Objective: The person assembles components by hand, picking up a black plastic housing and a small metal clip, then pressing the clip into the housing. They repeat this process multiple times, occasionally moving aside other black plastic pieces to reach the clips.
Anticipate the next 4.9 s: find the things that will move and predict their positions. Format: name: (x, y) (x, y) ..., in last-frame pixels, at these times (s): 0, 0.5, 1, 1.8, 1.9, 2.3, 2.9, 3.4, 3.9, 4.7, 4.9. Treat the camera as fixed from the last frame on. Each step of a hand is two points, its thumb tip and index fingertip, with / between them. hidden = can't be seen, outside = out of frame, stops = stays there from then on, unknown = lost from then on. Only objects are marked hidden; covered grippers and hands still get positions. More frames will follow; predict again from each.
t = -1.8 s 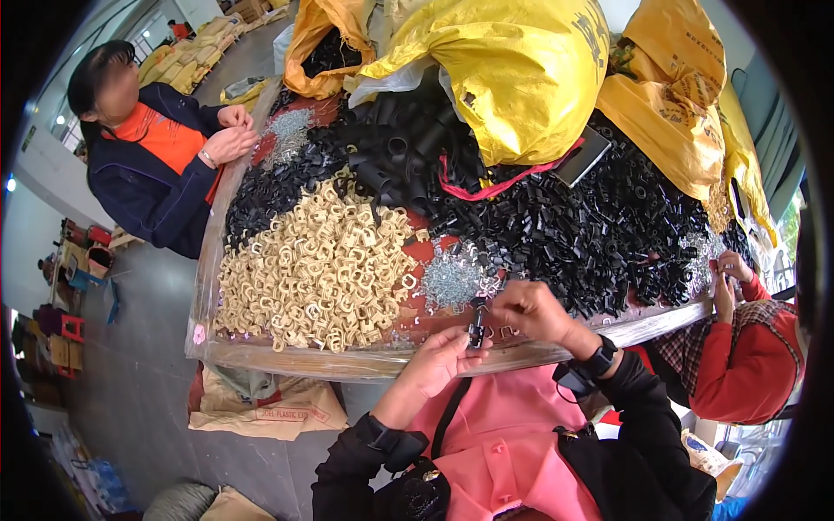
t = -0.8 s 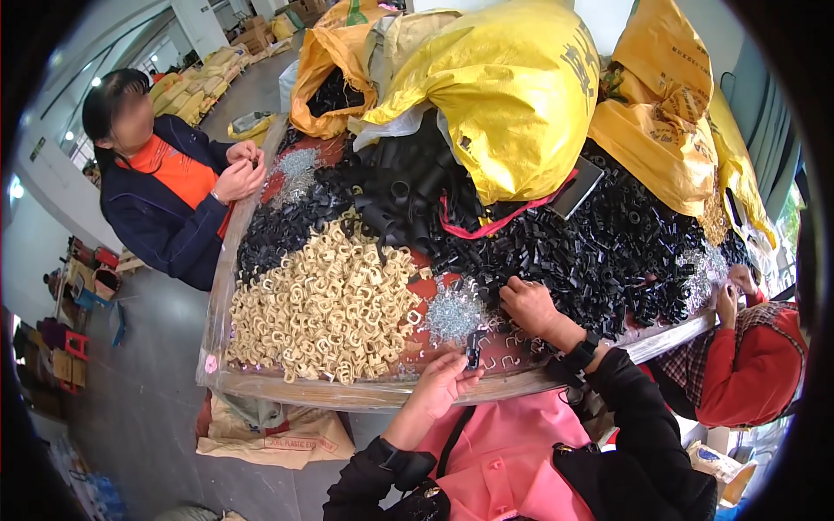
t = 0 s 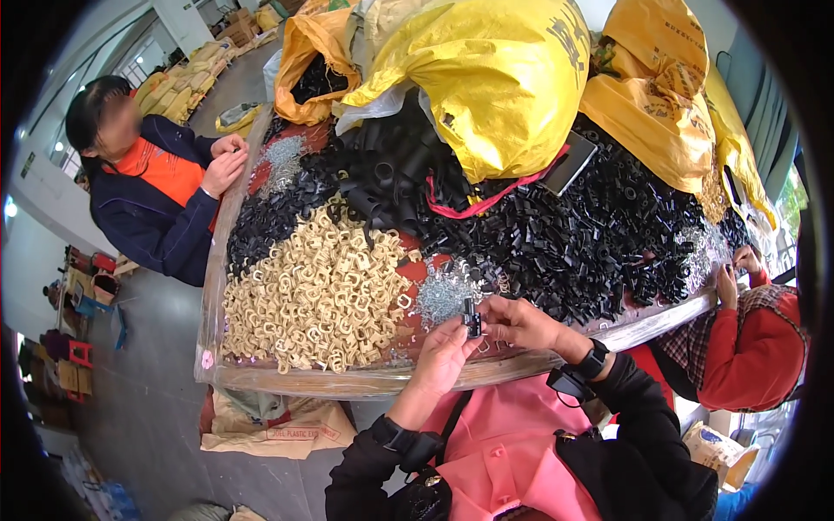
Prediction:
black plastic housing: (472, 320) (466, 327) (476, 337) (399, 349) (394, 349) (422, 336) (453, 329) (464, 333) (471, 337) (428, 328) (410, 318)
beige plastic ring clip: hidden hidden hidden hidden hidden (438, 330) (471, 339) (484, 327) (476, 351) (433, 338) (413, 329)
left hand: (461, 328)/(472, 318) (457, 336)/(468, 325) (466, 347)/(477, 336) (398, 362)/(404, 351) (391, 361)/(396, 350) (418, 351)/(420, 338) (449, 345)/(454, 333) (460, 349)/(465, 336) (462, 358)/(470, 341) (427, 336)/(423, 317) (417, 334)/(410, 316)
right hand: (487, 327)/(482, 318) (493, 327)/(498, 328) (490, 348)/(492, 343) (407, 324)/(409, 316) (405, 316)/(405, 309) (446, 335)/(443, 336) (477, 341)/(476, 337) (489, 325)/(483, 332) (483, 343)/(479, 347) (487, 348)/(490, 341) (464, 344)/(469, 338)

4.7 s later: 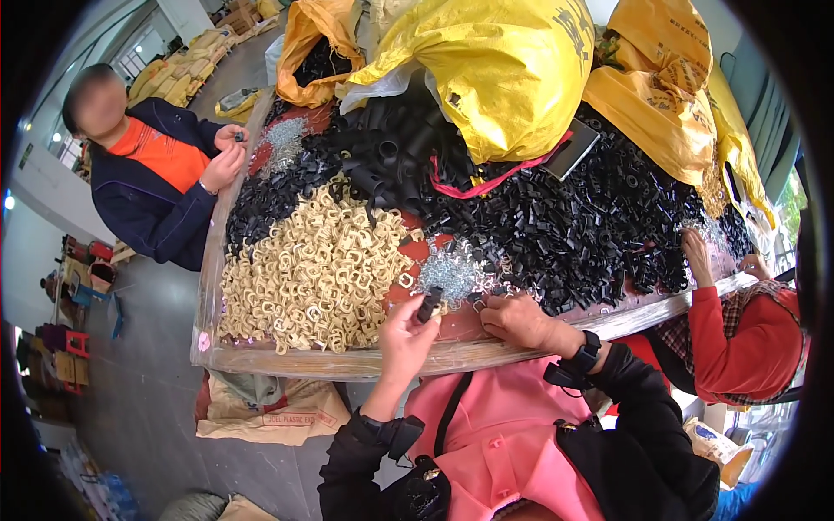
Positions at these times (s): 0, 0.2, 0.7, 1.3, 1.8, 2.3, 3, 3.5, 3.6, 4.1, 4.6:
black plastic housing: (429, 306) (411, 296) (419, 304) (453, 300) (497, 291) (485, 296) (505, 302) (502, 302) (495, 299) (501, 305) (500, 315)
beige plastic ring clip: (434, 317) (414, 308) (423, 316) (454, 311) (498, 304) (486, 308) (506, 316) (502, 311) (494, 306) hidden hidden
left hand: (428, 314)/(424, 295) (418, 312)/(411, 294) (418, 319)/(419, 307) (451, 315)/(454, 306) (493, 308)/(495, 298) (482, 312)/(485, 303) (502, 321)/(502, 307) (497, 316)/(497, 305) (493, 314)/(493, 302) (493, 316)/(498, 305) (490, 319)/(499, 315)
right hand: (488, 328)/(491, 321) (465, 324)/(470, 317) (462, 319)/(459, 311) (538, 280)/(538, 270) (534, 292)/(525, 284) (540, 288)/(538, 283) (529, 295)/(524, 293) (518, 304)/(514, 295) (515, 309)/(512, 299) (506, 320)/(509, 303) (499, 334)/(507, 314)

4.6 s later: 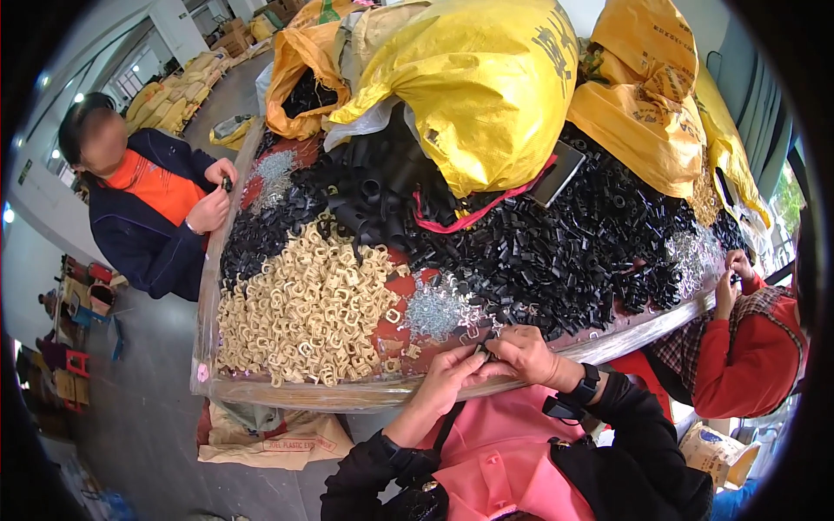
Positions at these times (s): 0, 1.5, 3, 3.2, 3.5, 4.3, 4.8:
black plastic housing: (486, 349) (457, 334) hidden hidden hidden hidden hidden
black plastic tube sleeve: hidden (487, 329) (504, 385) stops
left hand: (476, 352)/(486, 348) (438, 337)/(443, 321) (499, 389)/(491, 342) (503, 392)/(493, 340) (497, 390)/(484, 341) (495, 391)/(485, 338) (493, 397)/(483, 340)
right hand: (484, 368)/(492, 348) (481, 341)/(474, 319) (502, 415)/(479, 360) (505, 415)/(486, 359) (502, 410)/(485, 354) (503, 410)/(490, 356) (512, 412)/(496, 367)

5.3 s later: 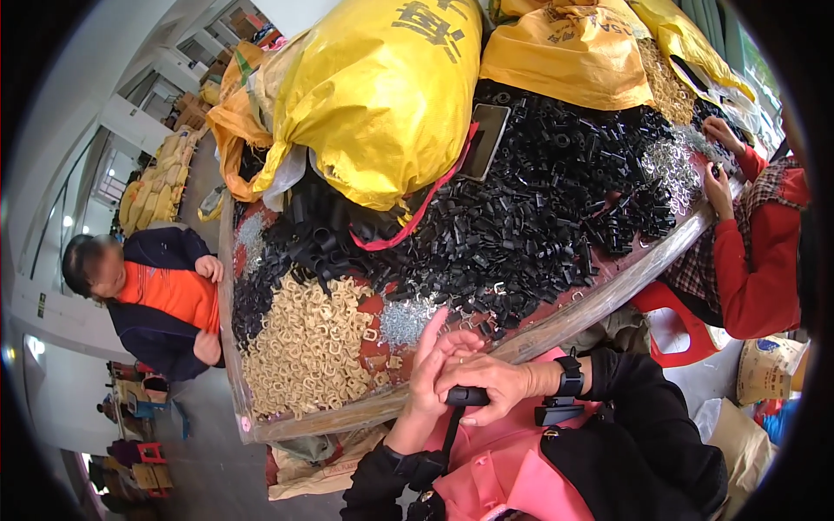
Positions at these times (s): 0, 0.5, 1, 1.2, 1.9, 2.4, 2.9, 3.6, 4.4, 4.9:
black plastic tube sleeve: (468, 396) (582, 361) hidden hidden hidden hidden hidden hidden hidden hidden
black plastic housing: hidden hidden hidden hidden hidden hidden hidden (410, 286) (442, 334) (452, 341)
small U-shaped metal clip: hidden hidden hidden hidden (459, 330) (461, 332) (466, 328) (486, 318) (465, 330) (467, 334)
left hand: (432, 352)/(436, 311) (465, 350)/(457, 320) (471, 349)/(470, 337) (471, 349)/(468, 338) (463, 346)/(460, 343) (458, 346)/(456, 343) (459, 330)/(456, 327) (416, 291)/(410, 281) (449, 338)/(445, 333) (466, 340)/(464, 338)
right hand: (466, 421)/(445, 394) (578, 384)/(568, 374) (522, 358)/(517, 350) (499, 343)/(496, 337) (471, 335)/(473, 343) (467, 339)/(468, 346) (474, 328)/(475, 331) (488, 318)/(490, 325) (473, 334)/(477, 339) (473, 339)/(477, 344)

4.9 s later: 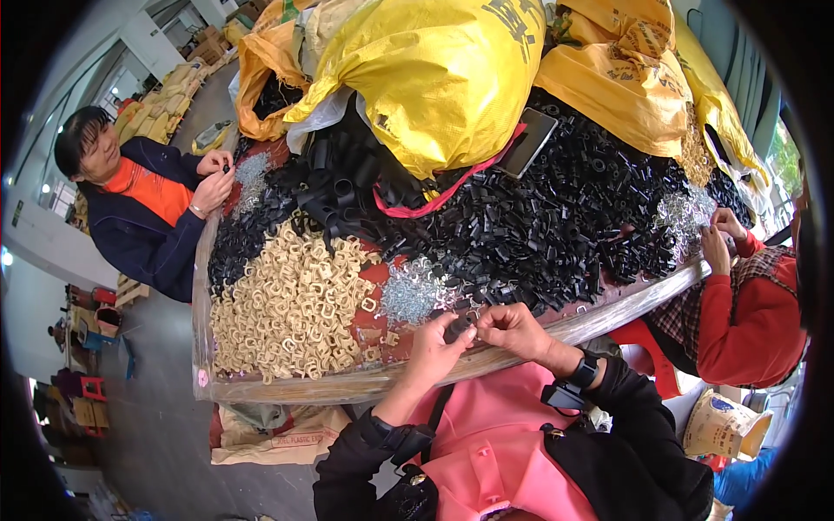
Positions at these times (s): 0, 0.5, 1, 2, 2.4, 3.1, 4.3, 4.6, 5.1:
black plastic housing: (457, 328) (455, 329) (461, 328) (461, 342) (447, 342) (437, 351) (439, 319) (442, 318) (451, 321)
left hand: (472, 330)/(470, 327) (469, 334)/(470, 335) (470, 336)/(474, 337) (458, 346)/(474, 340) (445, 351)/(458, 340) (424, 353)/(440, 345) (431, 330)/(437, 318) (432, 329)/(439, 316) (448, 337)/(452, 321)
right hand: (480, 331)/(482, 336) (483, 343)/(486, 339) (485, 345)/(489, 339) (472, 356)/(473, 349) (458, 358)/(457, 352) (474, 343)/(468, 333) (459, 326)/(464, 324) (456, 321)/(459, 328) (457, 330)/(458, 324)

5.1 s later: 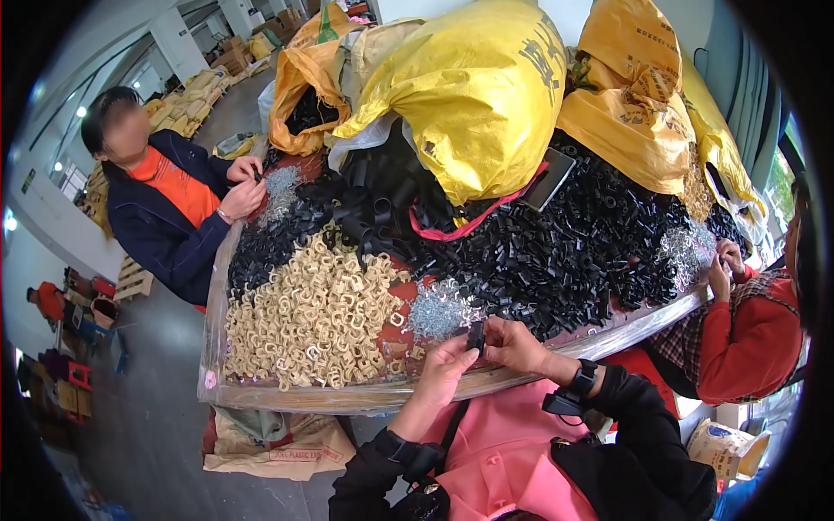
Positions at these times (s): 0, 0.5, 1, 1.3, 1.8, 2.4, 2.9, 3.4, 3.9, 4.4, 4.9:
black plastic housing: (476, 337) (465, 341) (474, 348) (471, 349) (406, 354) (433, 346) (470, 342) (462, 344) (467, 338) (483, 337) (476, 343)
beige plastic ring clip: hidden hidden hidden hidden hidden (452, 342) (474, 356) (461, 357) (468, 349) (482, 350) hidden
left hand: (472, 352)/(476, 338) (456, 352)/(462, 337) (466, 360)/(474, 347) (465, 360)/(472, 347) (407, 366)/(410, 354) (428, 358)/(432, 347) (460, 358)/(469, 347) (459, 356)/(464, 350) (462, 350)/(465, 343) (477, 350)/(479, 336) (466, 355)/(477, 348)
right hand: (480, 347)/(481, 341) (489, 341)/(490, 341) (486, 362)/(486, 355) (483, 363)/(484, 357) (444, 362)/(441, 352) (454, 327)/(454, 331) (481, 353)/(478, 352) (520, 334)/(523, 326) (511, 326)/(510, 326) (491, 355)/(493, 366) (474, 364)/(491, 358)

